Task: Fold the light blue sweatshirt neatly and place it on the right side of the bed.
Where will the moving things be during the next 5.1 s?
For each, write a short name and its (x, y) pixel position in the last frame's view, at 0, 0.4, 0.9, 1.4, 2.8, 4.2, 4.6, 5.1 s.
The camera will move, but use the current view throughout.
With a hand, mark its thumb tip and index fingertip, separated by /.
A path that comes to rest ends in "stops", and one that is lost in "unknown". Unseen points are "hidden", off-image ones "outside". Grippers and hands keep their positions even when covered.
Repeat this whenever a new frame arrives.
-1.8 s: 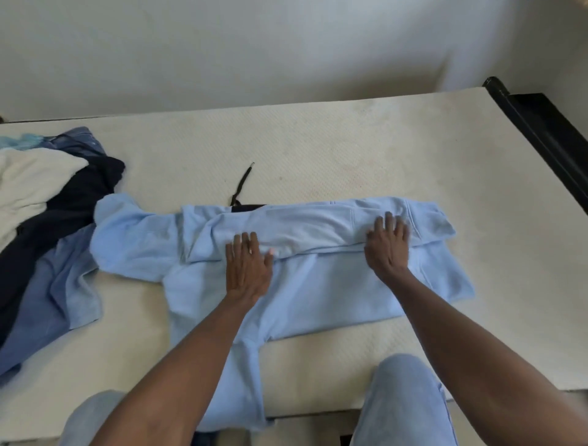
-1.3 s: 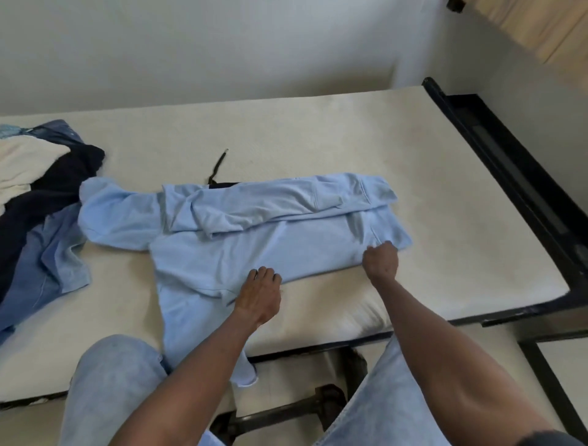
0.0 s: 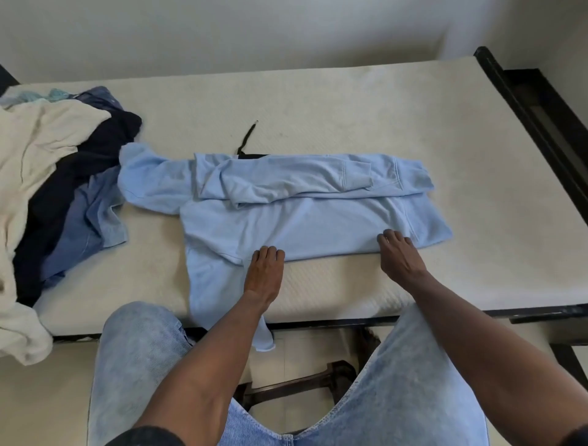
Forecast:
light blue hooded sweatshirt: (280, 211) (284, 211) (282, 212) (280, 211) (280, 183) (254, 191) (252, 170) (267, 171)
left hand: (260, 285)/(274, 267) (221, 268)/(202, 267) (203, 281)/(185, 267) (261, 275)/(271, 261) (254, 169)/(266, 169) (209, 210)/(200, 209) (187, 160)/(193, 157) (189, 176)/(178, 167)
right hand: (395, 254)/(387, 249) (360, 249)/(356, 237) (343, 263)/(338, 256) (363, 264)/(357, 254) (365, 172)/(372, 167) (250, 229)/(257, 209) (249, 117)/(238, 127) (252, 185)/(247, 180)

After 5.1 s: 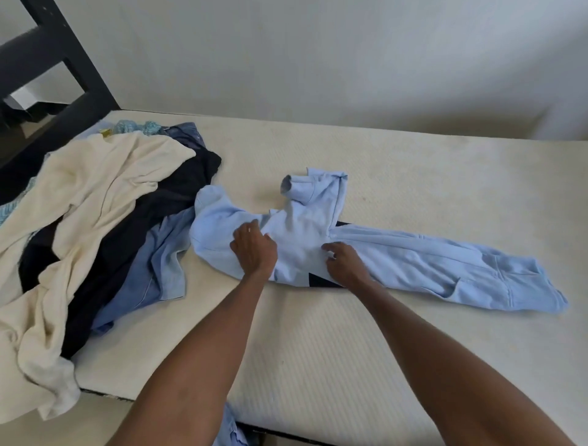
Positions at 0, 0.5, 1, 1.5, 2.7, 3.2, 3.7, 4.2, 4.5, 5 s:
light blue hooded sweatshirt: (354, 246) (327, 251) (328, 254) (337, 253) (356, 258) (359, 255) (355, 258) (360, 257) (363, 256) (374, 260)
left hand: (265, 237)/(256, 224) (259, 234)/(247, 223) (301, 238)/(299, 216) (298, 240)/(298, 218) (259, 230)/(260, 236) (287, 214)/(286, 208) (324, 264)/(310, 245) (221, 236)/(188, 242) (220, 230)/(219, 226) (327, 282)/(325, 270)
right hand: (334, 260)/(326, 251) (342, 243)/(343, 232) (314, 201)/(310, 176) (317, 162)/(314, 165) (377, 158)/(387, 157) (445, 264)/(469, 257) (385, 264)/(391, 245) (305, 264)/(308, 242) (304, 262)/(309, 244) (404, 240)/(405, 251)

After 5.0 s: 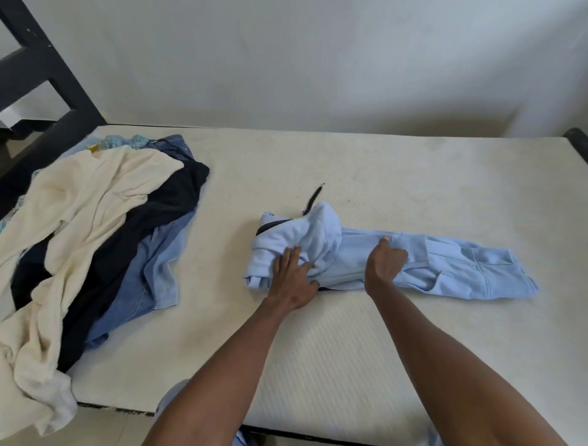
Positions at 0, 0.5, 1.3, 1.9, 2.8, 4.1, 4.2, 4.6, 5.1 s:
light blue hooded sweatshirt: (358, 259) (381, 262) (394, 264) (438, 261) (431, 272) (489, 169) (483, 182) (480, 185) (495, 184)
left hand: (314, 283)/(312, 272) (285, 245)/(277, 234) (408, 209)/(399, 209) (408, 255)/(397, 240) (424, 251)/(397, 237) (503, 159)/(480, 161) (488, 184)/(460, 175) (465, 213)/(462, 187) (352, 228)/(352, 230)
right hand: (385, 238)/(387, 249) (316, 256)/(324, 243) (390, 185)/(374, 208) (500, 264)/(516, 266) (452, 242)/(470, 226) (540, 157)/(559, 157) (515, 172)/(535, 166) (494, 216)/(509, 192) (409, 245)/(403, 246)

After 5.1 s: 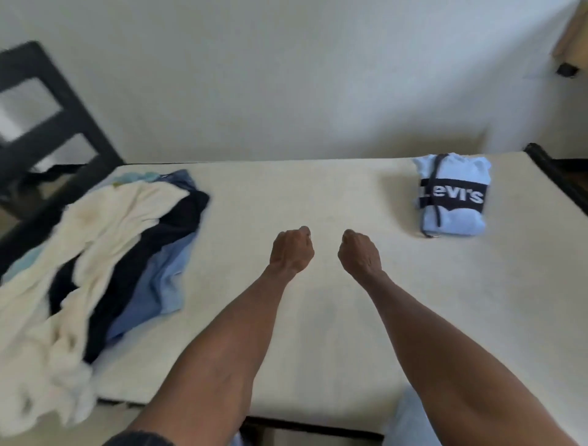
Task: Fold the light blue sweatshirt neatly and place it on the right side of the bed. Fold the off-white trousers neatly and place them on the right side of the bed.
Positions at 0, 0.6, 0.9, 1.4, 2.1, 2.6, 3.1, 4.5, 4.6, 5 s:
off-white trousers: (96, 248) (96, 248) (88, 267) (131, 275) (254, 307) (269, 326) (269, 321) (308, 283) (307, 288) (303, 299)
left hand: (302, 237)/(304, 239) (68, 292)/(63, 283) (52, 298)/(51, 301) (184, 272)/(177, 282) (263, 349)/(262, 338) (228, 273)/(199, 268) (235, 255)/(233, 262) (208, 187)/(199, 189) (208, 199)/(200, 200) (281, 218)/(275, 219)
right hand: (352, 247)/(348, 249) (150, 285)/(145, 261) (131, 282)/(128, 265) (171, 250)/(179, 254) (354, 297)/(357, 290) (297, 262)/(320, 250) (277, 245)/(286, 255) (407, 177)/(404, 165) (402, 189)/(397, 185) (308, 228)/(310, 228)

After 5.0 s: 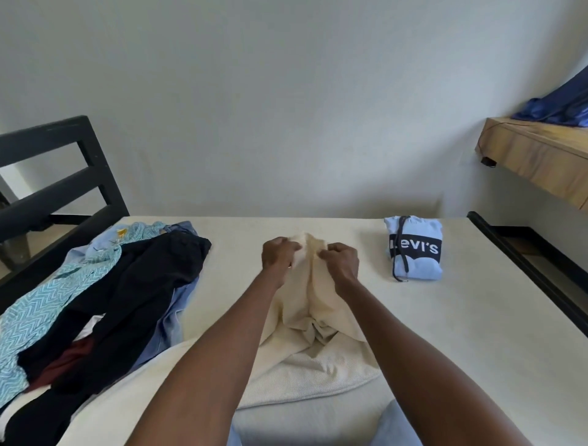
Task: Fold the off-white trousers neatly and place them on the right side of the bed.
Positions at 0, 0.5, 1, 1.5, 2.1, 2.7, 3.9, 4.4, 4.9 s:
off-white trousers: (308, 331) (308, 337) (310, 334) (308, 329) (306, 335) (307, 336) (301, 341) (292, 300) (283, 215)
left hand: (302, 248)/(299, 249) (313, 254)/(320, 254) (312, 241)/(311, 240) (248, 243)/(248, 237) (238, 267)/(245, 263) (248, 272)/(248, 274) (300, 276)/(304, 256) (315, 174)/(300, 156) (294, 71)/(294, 60)
right hand: (321, 257)/(322, 258) (322, 252)/(313, 246) (315, 242)/(314, 246) (379, 243)/(379, 241) (376, 259)/(375, 256) (367, 265)/(368, 268) (320, 271)/(315, 264) (316, 170)/(324, 158) (309, 153)/(308, 158)

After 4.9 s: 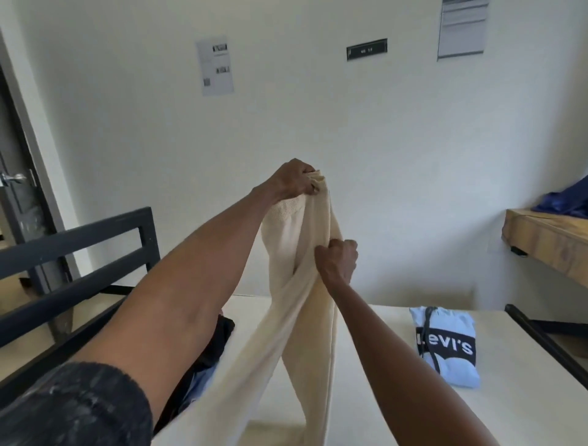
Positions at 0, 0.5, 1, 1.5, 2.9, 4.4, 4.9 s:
off-white trousers: (299, 308) (291, 285) (294, 335) (324, 341) (363, 412) (341, 437) (337, 445)
left hand: (310, 193)/(310, 188) (294, 169)/(296, 163) (255, 220)/(258, 214) (237, 239)/(240, 240) (259, 393)/(236, 402) outside/(321, 417) outside/(368, 428)
right hand: (323, 253)/(322, 256) (300, 243)/(307, 241) (325, 292)/(321, 299) (370, 310)/(367, 311) (343, 407)/(344, 409) (415, 445)/(412, 437) outside

